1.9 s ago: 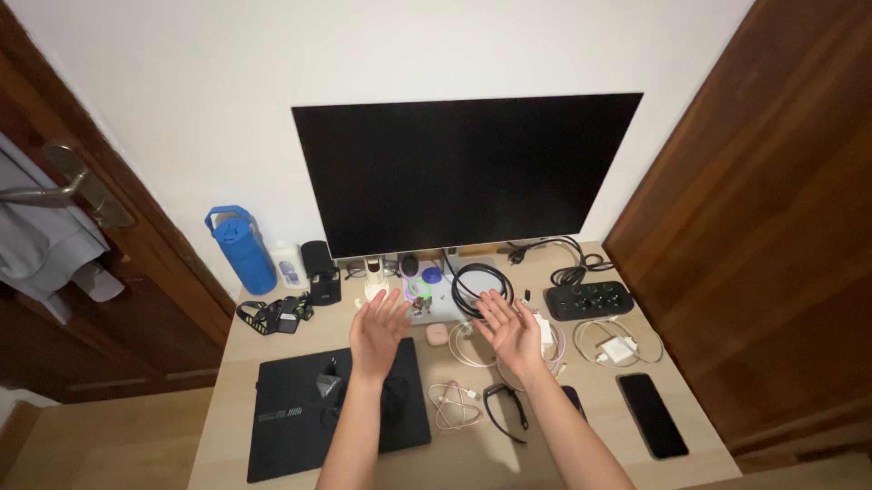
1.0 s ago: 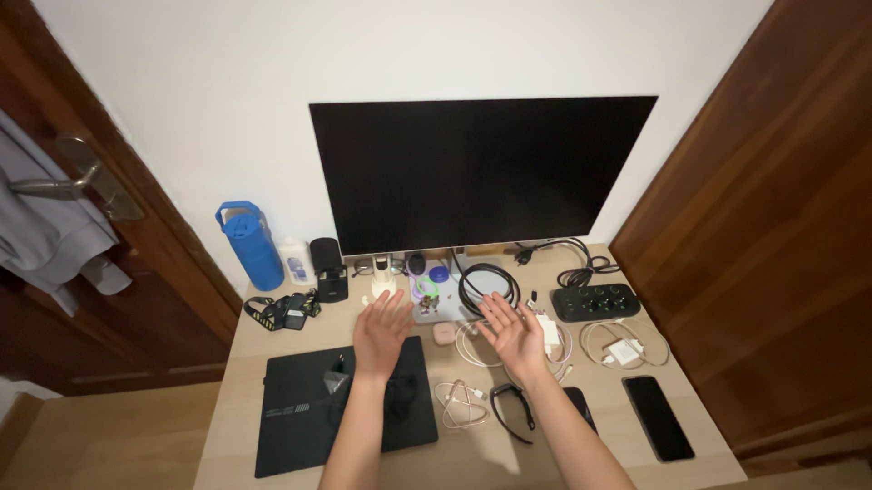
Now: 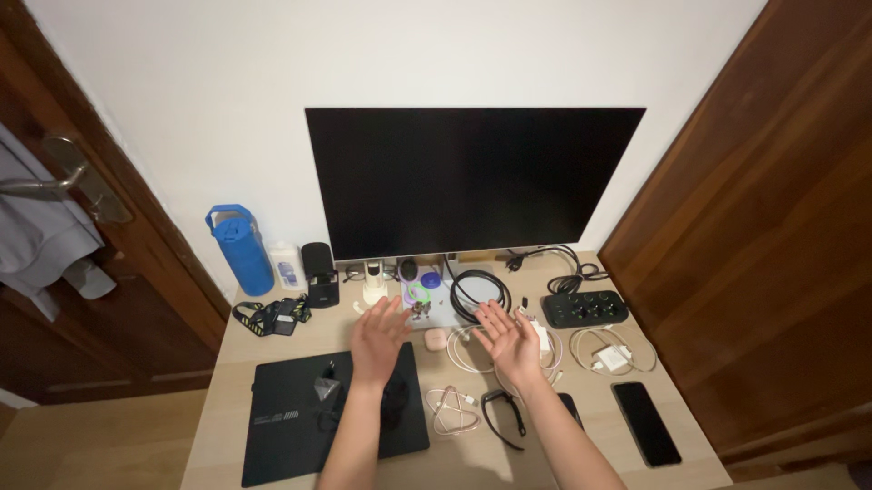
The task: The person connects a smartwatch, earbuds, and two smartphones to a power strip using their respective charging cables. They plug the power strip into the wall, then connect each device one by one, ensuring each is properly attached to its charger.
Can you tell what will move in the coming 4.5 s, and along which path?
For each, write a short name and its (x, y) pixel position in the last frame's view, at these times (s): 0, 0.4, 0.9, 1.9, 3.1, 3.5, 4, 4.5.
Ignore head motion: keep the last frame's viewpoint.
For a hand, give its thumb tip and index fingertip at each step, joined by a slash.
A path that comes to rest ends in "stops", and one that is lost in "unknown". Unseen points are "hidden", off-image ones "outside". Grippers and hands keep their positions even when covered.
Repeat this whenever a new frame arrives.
black smartwatch: (496, 400) (496, 400) (496, 400) (495, 407) (482, 337) (478, 307) (488, 305) (488, 306)
left hand: (366, 312)/(388, 297) (367, 313)/(389, 300) (375, 326)/(397, 313) (401, 328)/(420, 313) (473, 349)/(479, 346) (477, 329)/(470, 313) (488, 328)/(479, 305) (486, 328)/(482, 306)
right hand: (517, 311)/(491, 301) (520, 321)/(494, 311) (523, 340)/(499, 328) (503, 409)/(493, 388) (489, 340)/(481, 325) (487, 316)/(480, 310) (493, 308)/(476, 299) (495, 302)/(474, 296)

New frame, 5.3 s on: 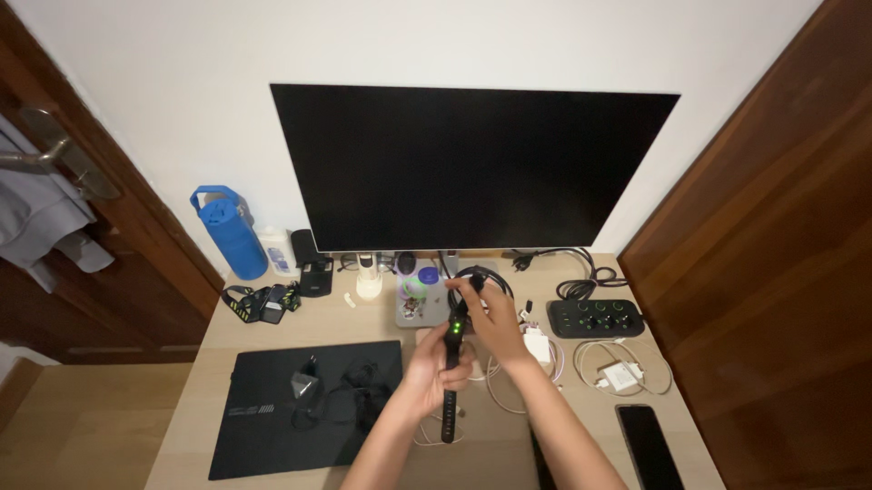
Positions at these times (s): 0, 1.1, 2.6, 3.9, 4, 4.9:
black smartwatch: (455, 338) (427, 344) (422, 323) (459, 329) stops
white smartwatch charging cable: (435, 427) (435, 427) (446, 413) (469, 370) (467, 371) (468, 377)
left hand: (447, 320)/(464, 353) (414, 323)/(432, 334) (411, 299)/(432, 308) (465, 365)/(448, 301) (466, 366)/(452, 300) (464, 355)/(464, 286)
right hand: (463, 287)/(450, 283) (443, 408)/(442, 400) (460, 388)/(450, 383) (478, 293)/(480, 308) (481, 291)/(480, 305) (472, 294)/(476, 311)

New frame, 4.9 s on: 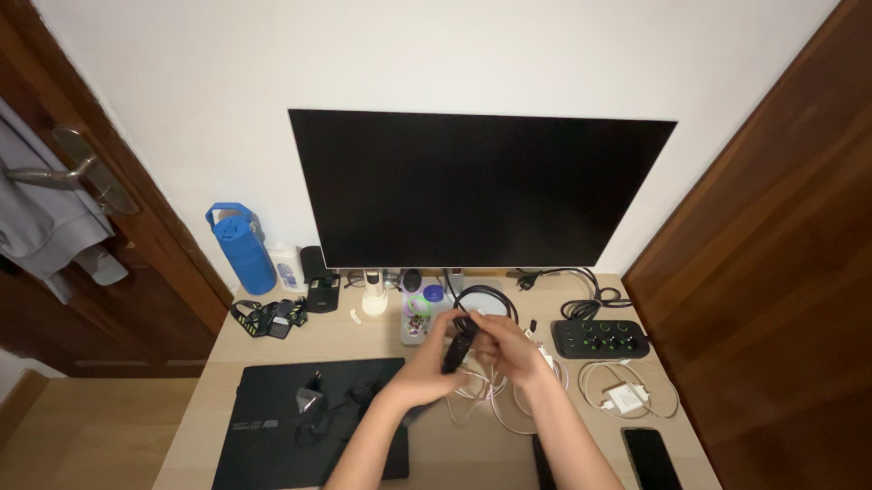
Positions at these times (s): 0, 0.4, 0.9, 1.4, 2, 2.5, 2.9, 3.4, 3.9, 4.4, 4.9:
black smartwatch: (459, 346) (467, 331) (464, 322) (454, 310) (456, 305) (458, 312) (459, 310) (462, 308) (456, 308) (458, 306) (460, 316)
white smartwatch charging cable: (473, 392) (470, 388) (478, 373) (477, 373) (484, 376) stops
left hand: (469, 372)/(469, 304) (468, 357)/(455, 290) (474, 345)/(484, 291) (467, 336)/(476, 272) (464, 329)/(475, 262) (468, 332)/(483, 266) (469, 330)/(484, 267) (470, 332)/(484, 266) (467, 329)/(480, 264) (466, 330)/(481, 268) (468, 336)/(486, 272)
right hand: (477, 313)/(481, 330) (474, 290)/(480, 313) (482, 266)/(491, 290) (488, 292)/(483, 297) (484, 297)/(481, 285) (477, 305)/(472, 290) (477, 305)/(471, 289) (480, 303)/(475, 286) (479, 305)/(471, 288) (481, 297)/(475, 284) (476, 309)/(473, 293)

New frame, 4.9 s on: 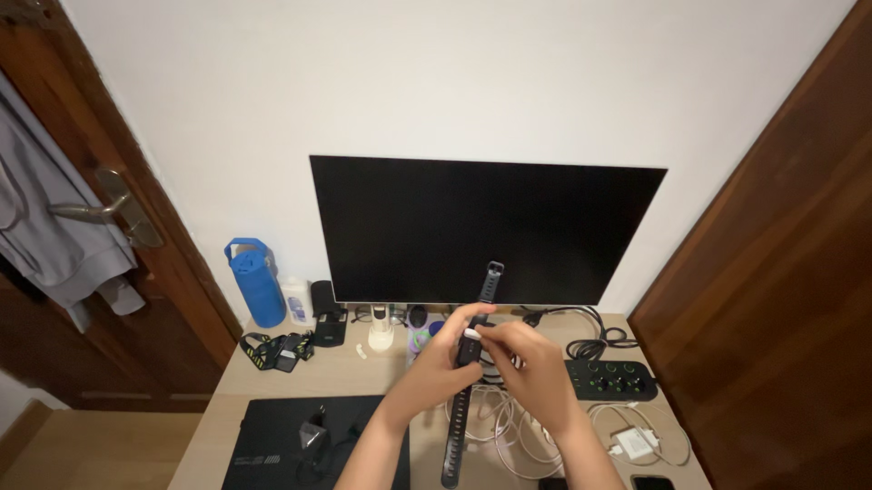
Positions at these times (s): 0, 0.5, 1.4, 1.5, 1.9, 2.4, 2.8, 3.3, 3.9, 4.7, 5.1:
black smartwatch: (469, 350) (454, 350) (442, 343) (442, 344) (450, 346) (455, 339) (466, 321) (457, 340) (457, 332) (441, 332) (408, 318)
white smartwatch charging cable: (496, 412) (503, 414) (485, 423) (481, 427) (479, 417) (481, 415) (474, 424) (485, 405) (488, 414) (490, 385) (476, 351)
left hand: (477, 370)/(494, 308) (431, 362)/(478, 327) (429, 318)/(442, 341) (430, 313)/(442, 340) (443, 317)/(457, 333) (442, 317)/(458, 343) (451, 319)/(438, 299) (467, 378)/(472, 300) (456, 379)/(460, 295) (432, 334)/(455, 305) (397, 292)/(413, 319)
right hand: (485, 343)/(482, 328) (506, 340)/(498, 326) (468, 367)/(464, 363) (471, 367)/(462, 359) (467, 354)/(462, 336) (468, 359)/(458, 335) (470, 347)/(461, 326) (467, 341)/(463, 327) (471, 344)/(467, 328) (471, 348)/(470, 322) (482, 358)/(487, 366)

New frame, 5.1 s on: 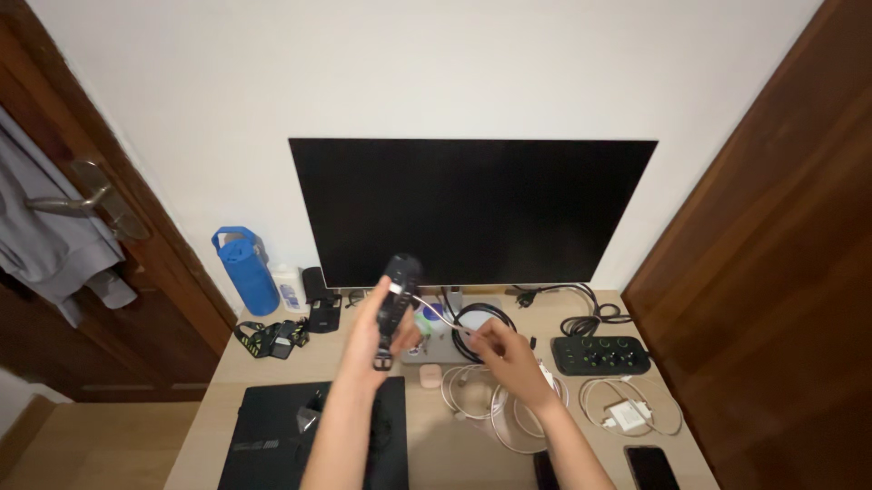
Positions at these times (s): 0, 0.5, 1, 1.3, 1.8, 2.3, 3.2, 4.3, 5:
black smartwatch: (395, 302) (301, 291) (298, 296) (292, 345) (325, 386) (363, 389) (405, 399) (407, 403) (424, 398)
white smartwatch charging cable: (466, 333) (440, 280) (442, 328) (434, 350) (462, 398) (505, 387) (515, 371) (510, 389) (526, 353)
left hand: (383, 276)/(400, 303) (284, 273)/(320, 264) (289, 278)/(319, 272) (286, 335)/(316, 330) (322, 367)/(349, 360) (361, 370)/(377, 368) (395, 381)/(417, 401) (400, 382)/(423, 395) (409, 382)/(424, 410)
right hand: (472, 340)/(477, 348) (508, 344)/(510, 354) (561, 357)/(547, 369) (580, 406)/(572, 380) (593, 380)/(593, 384) (584, 380)/(587, 389) (567, 373)/(574, 376) (566, 380)/(570, 378) (564, 356)/(570, 345)

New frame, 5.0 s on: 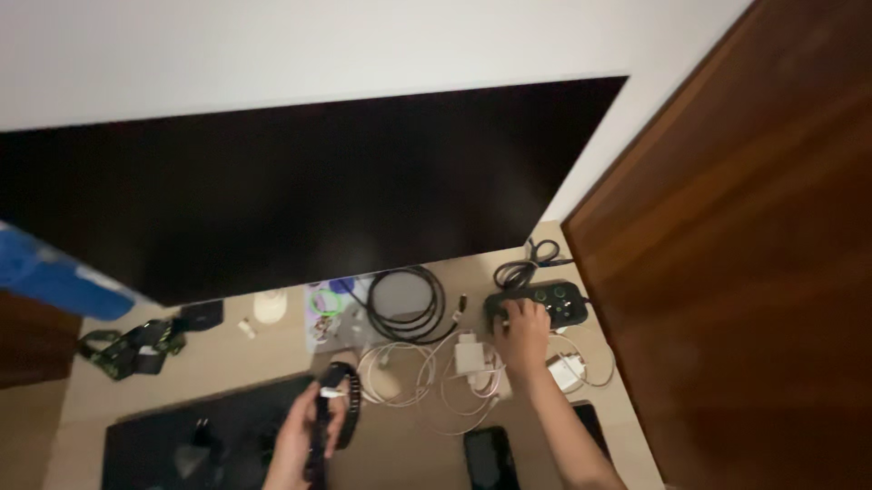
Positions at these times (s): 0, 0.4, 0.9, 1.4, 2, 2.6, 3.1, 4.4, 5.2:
black smartwatch: (334, 402) (392, 398) (384, 376) (369, 363) (361, 359) (368, 354) (362, 364) (361, 379) (379, 404)
white smartwatch charging cable: (439, 378) (409, 437) stops
left hand: (313, 387)/(335, 415) (382, 420)/(381, 384) (362, 393)/(383, 363) (363, 349)/(368, 344) (365, 364)/(360, 342) (369, 364)/(366, 349) (364, 368)/(351, 360) (357, 385)/(341, 375) (364, 402)/(365, 382)
right hand: (499, 319)/(506, 305) (415, 387)/(403, 384) (394, 392)/(389, 364) (376, 399)/(368, 361) (361, 395)/(361, 355) (376, 380)/(365, 347) (367, 392)/(359, 356) (365, 410)/(355, 377) (379, 425)/(368, 392)

